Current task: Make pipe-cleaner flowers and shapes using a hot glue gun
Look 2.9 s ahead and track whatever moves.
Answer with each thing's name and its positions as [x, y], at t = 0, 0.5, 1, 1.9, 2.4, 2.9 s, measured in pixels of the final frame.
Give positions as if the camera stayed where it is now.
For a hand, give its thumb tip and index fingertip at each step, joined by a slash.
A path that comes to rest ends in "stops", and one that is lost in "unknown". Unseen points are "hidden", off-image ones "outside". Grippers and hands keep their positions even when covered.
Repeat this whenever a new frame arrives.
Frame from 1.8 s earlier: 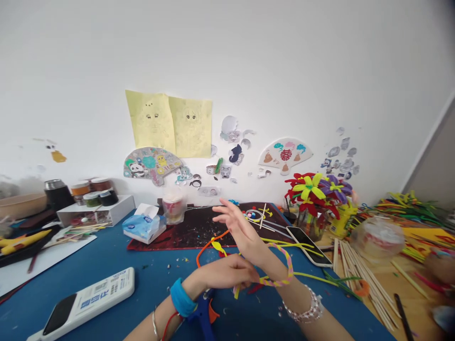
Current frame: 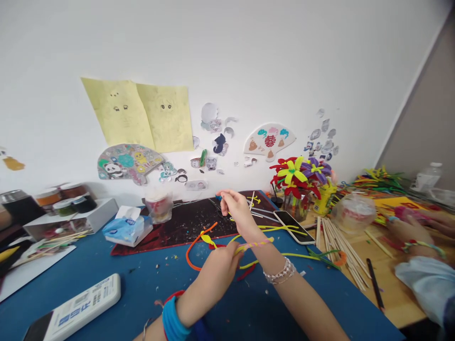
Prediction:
pink and yellow twisted pipe cleaner: [255, 244] [255, 235] [262, 233] [251, 226] [251, 226] [254, 243]
left hand: [242, 252]/[243, 257] [238, 236]/[238, 254] [236, 235]/[241, 258] [216, 224]/[231, 236] [232, 236]/[243, 253] [242, 244]/[238, 254]
right hand: [223, 194]/[217, 196] [239, 187]/[238, 227] [240, 194]/[243, 232] [236, 189]/[245, 206] [228, 193]/[240, 210] [238, 189]/[244, 217]

